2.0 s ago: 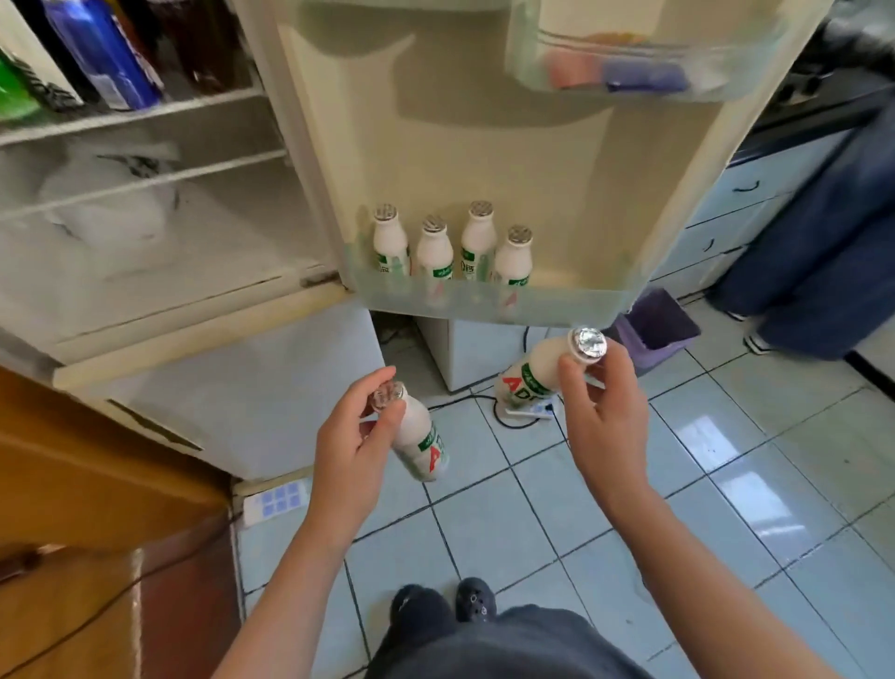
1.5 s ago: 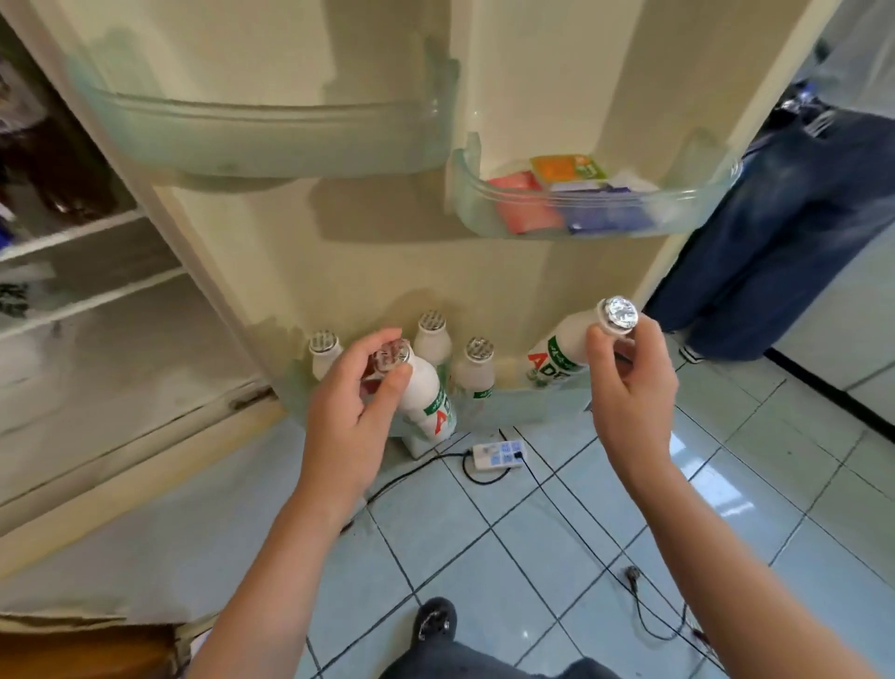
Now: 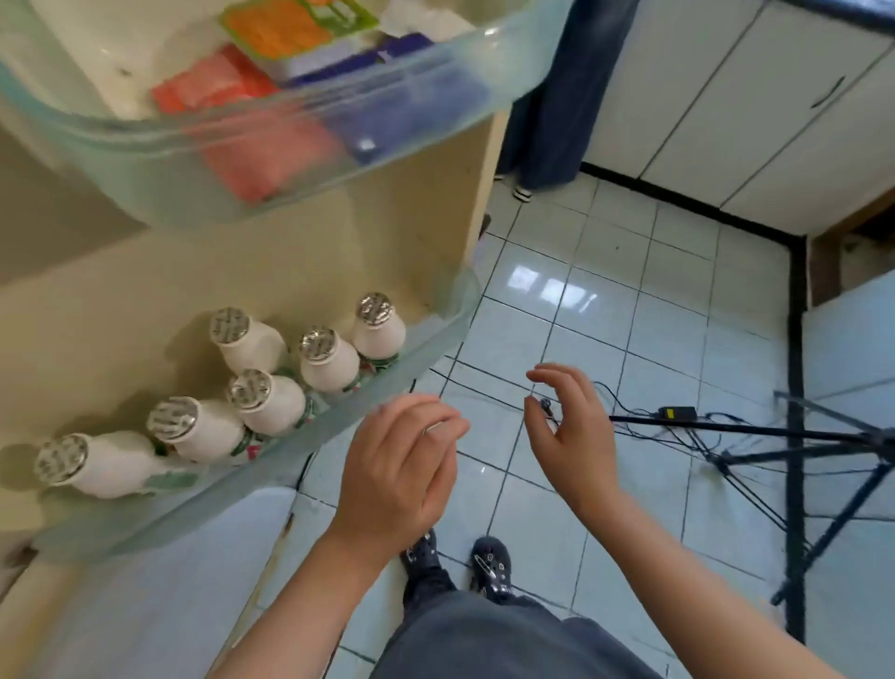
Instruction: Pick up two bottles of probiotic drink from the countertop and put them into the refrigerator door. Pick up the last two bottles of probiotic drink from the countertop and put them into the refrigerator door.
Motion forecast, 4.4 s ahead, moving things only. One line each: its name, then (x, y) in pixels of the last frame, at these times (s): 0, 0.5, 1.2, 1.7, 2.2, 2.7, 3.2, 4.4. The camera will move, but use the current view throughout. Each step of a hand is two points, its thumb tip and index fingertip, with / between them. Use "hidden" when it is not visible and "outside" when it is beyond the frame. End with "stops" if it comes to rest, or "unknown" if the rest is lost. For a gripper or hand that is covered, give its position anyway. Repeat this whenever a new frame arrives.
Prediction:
left hand: (445, 430)/(458, 414) (531, 566)/(527, 554) outside outside outside outside outside outside
right hand: (531, 399)/(528, 377) outside outside outside outside unknown

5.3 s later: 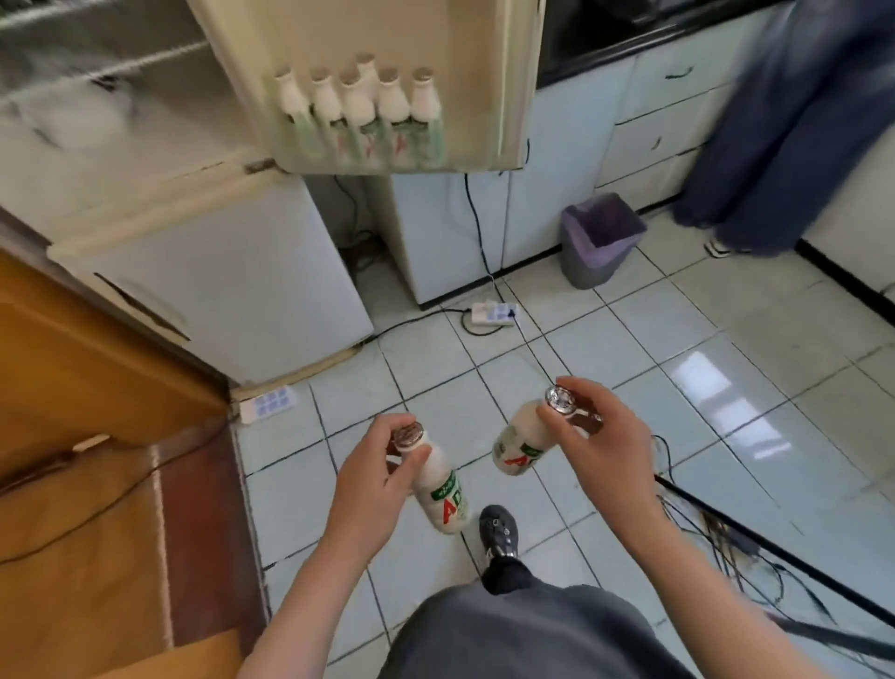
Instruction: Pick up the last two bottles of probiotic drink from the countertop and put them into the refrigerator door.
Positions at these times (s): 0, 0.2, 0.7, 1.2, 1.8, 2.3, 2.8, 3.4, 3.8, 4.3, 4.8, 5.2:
white AD probiotic drink bottle: (435, 482) (425, 374) (315, 275) (228, 16) outside (310, 44) (313, 66) (229, 7) stops
white AD probiotic drink bottle: (530, 433) (486, 328) (388, 212) outside (396, 43) (411, 86) (403, 72) stops
white AD probiotic drink bottle: (296, 109) (296, 109) (296, 109) (296, 109) (296, 109) (296, 109) (296, 109) (296, 109) (271, 85) (249, 57) outside outside
left hand: (423, 446)/(420, 428) (407, 338)/(402, 315) (297, 246)/(288, 223) outside outside (309, 20)/outside (309, 48)/(323, 39) outside outside stops
right hand: (539, 412)/(553, 385) (486, 299)/(491, 270) (381, 179)/(379, 147) outside (382, 4)/outside (393, 63)/(409, 53) (396, 43)/(406, 38) (291, 54)/(290, 46) (284, 72)/(267, 66) (275, 70)/(291, 63) (301, 77)/(298, 60) (293, 83)/(308, 74)

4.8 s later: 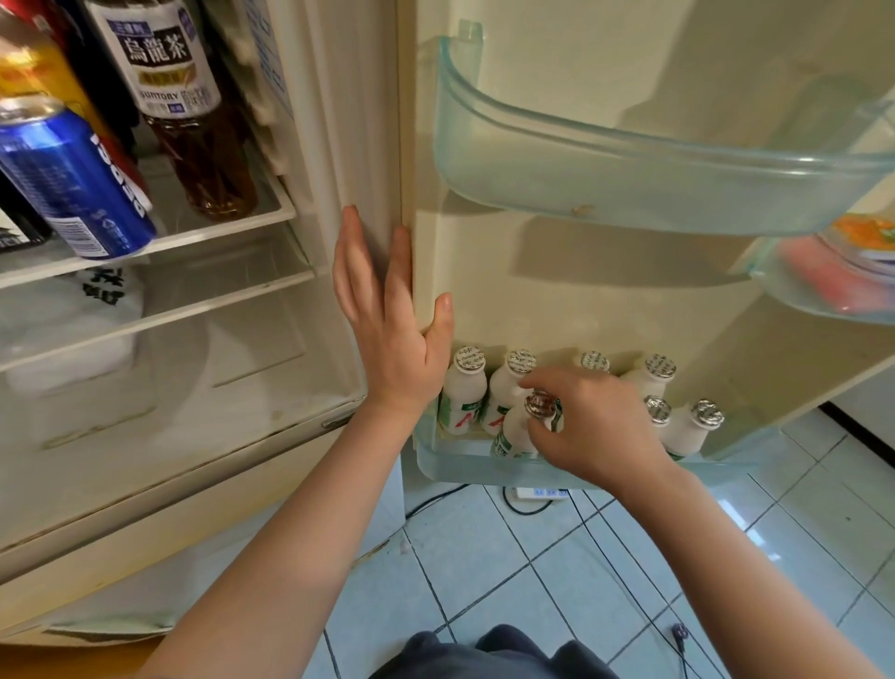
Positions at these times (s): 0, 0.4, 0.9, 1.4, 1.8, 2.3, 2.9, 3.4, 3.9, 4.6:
white AD probiotic drink bottle: (505, 391) (505, 391) (505, 391) (505, 391) (505, 391) (505, 391) (505, 391) (505, 391) (505, 391) (512, 416)
white AD probiotic drink bottle: (523, 426) (519, 425) (473, 426) (458, 425) stops
right hand: (531, 412)/(515, 375) (505, 409)/(515, 383) (452, 408)/(499, 407) (441, 409)/(492, 427) (444, 421)/(481, 430) (487, 359)/(466, 335) (460, 369)/(449, 344) (454, 363)/(458, 337) (456, 368)/(458, 331) (508, 388)/(525, 363)

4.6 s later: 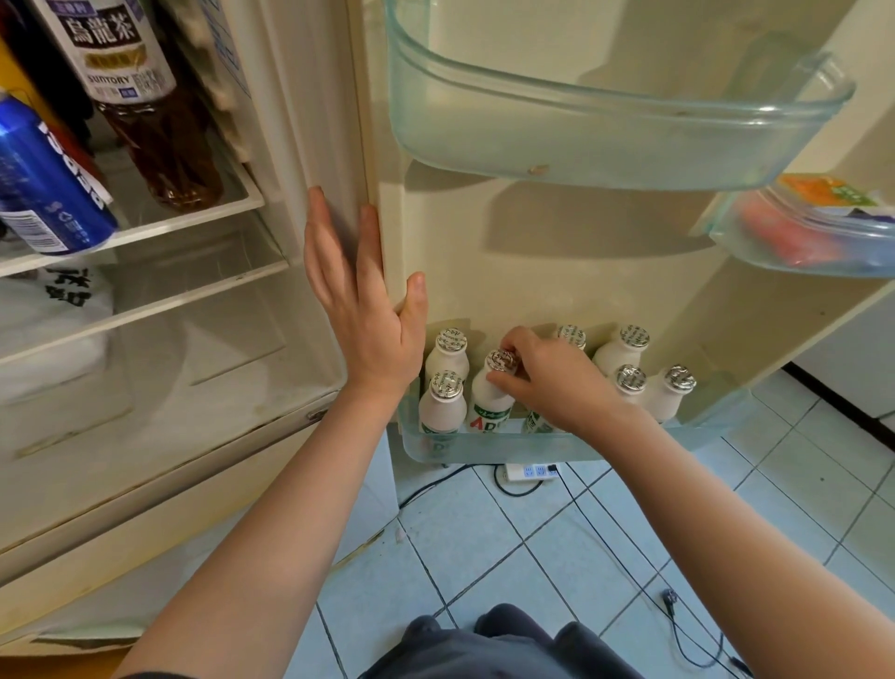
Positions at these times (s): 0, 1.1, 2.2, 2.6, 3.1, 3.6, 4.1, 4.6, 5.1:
white AD probiotic drink bottle: (626, 385) (626, 385) (626, 385) (626, 385) (626, 385) (626, 385) (628, 394) (630, 401) (631, 407)
white AD probiotic drink bottle: (569, 339) (569, 339) (569, 339) (569, 339) (567, 367) (555, 396) (547, 409) (540, 409) (534, 407)
white AD probiotic drink bottle: (540, 420) (560, 403) (488, 356) stops
right hand: (487, 366)/(503, 341) (565, 386)/(565, 351) (474, 327)/(509, 325) (472, 333)/(511, 337) (556, 329)/(566, 314) (537, 380)/(535, 355) (538, 394)/(525, 368) (542, 401)/(526, 365) (618, 382)/(610, 353)

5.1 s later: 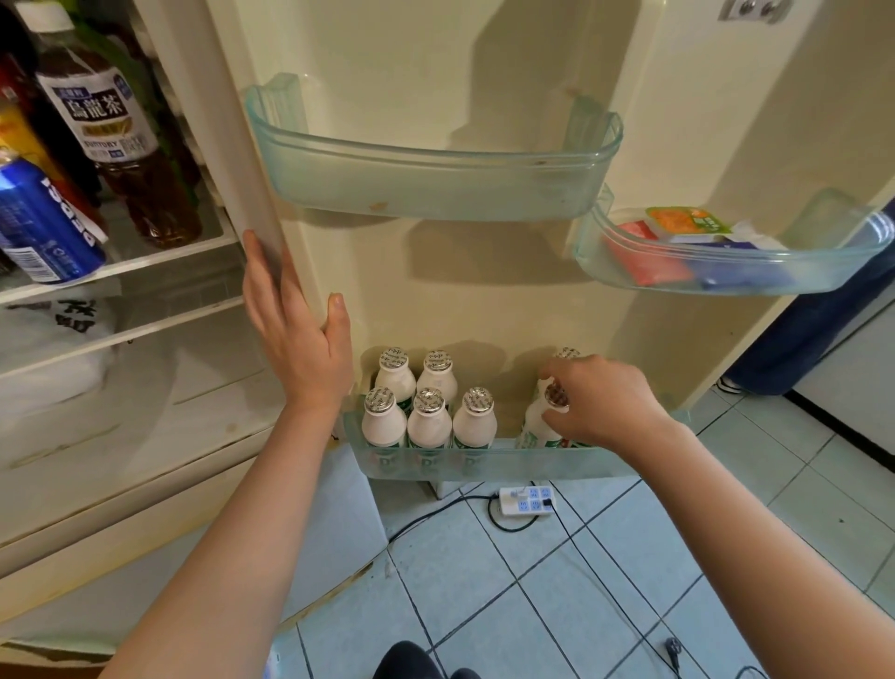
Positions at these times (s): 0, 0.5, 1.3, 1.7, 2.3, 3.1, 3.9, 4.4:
white AD probiotic drink bottle: (545, 419) (506, 391) (474, 373) stops
white AD probiotic drink bottle: (593, 405) (593, 405) (593, 405) (593, 405) (593, 405) (593, 405) (588, 416) (525, 376)
white AD probiotic drink bottle: (562, 361) (562, 361) (562, 361) (562, 361) (543, 392) (522, 424) stops
right hand: (546, 397)/(542, 371) (493, 373)/(506, 356) (455, 362)/(479, 342) (507, 338)/(511, 341) (537, 364)/(546, 348) (513, 409)/(525, 393) (580, 387)/(593, 384) (512, 361)/(528, 364)

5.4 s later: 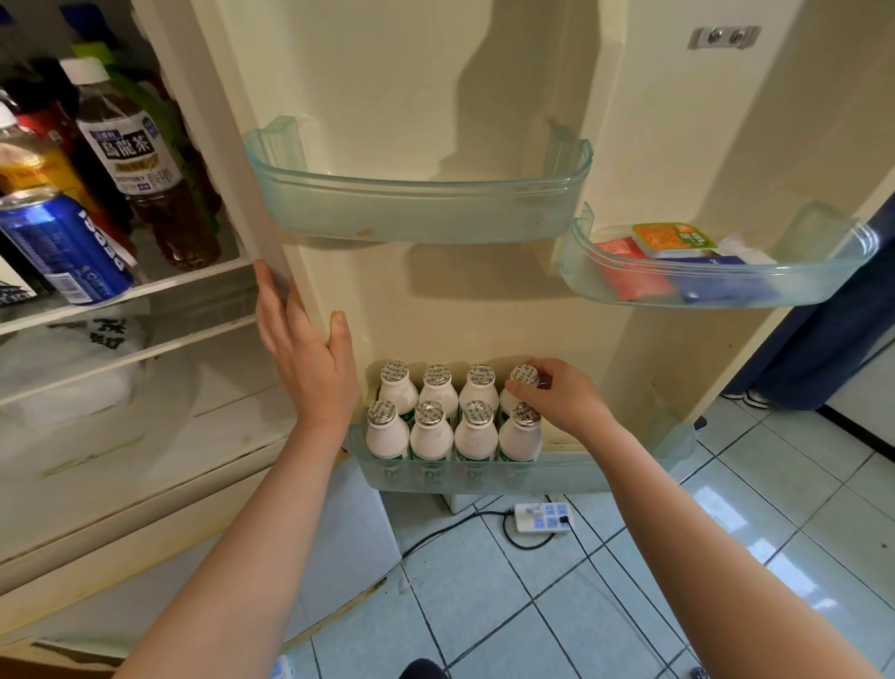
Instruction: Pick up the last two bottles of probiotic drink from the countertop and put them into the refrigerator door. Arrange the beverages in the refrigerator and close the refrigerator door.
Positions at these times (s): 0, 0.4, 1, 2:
left hand: (335, 305)/(297, 267) (340, 314)/(300, 275) (169, 431)/(188, 418) outside
right hand: (508, 377)/(529, 359) (530, 363)/(541, 351) (333, 367)/(315, 362) outside

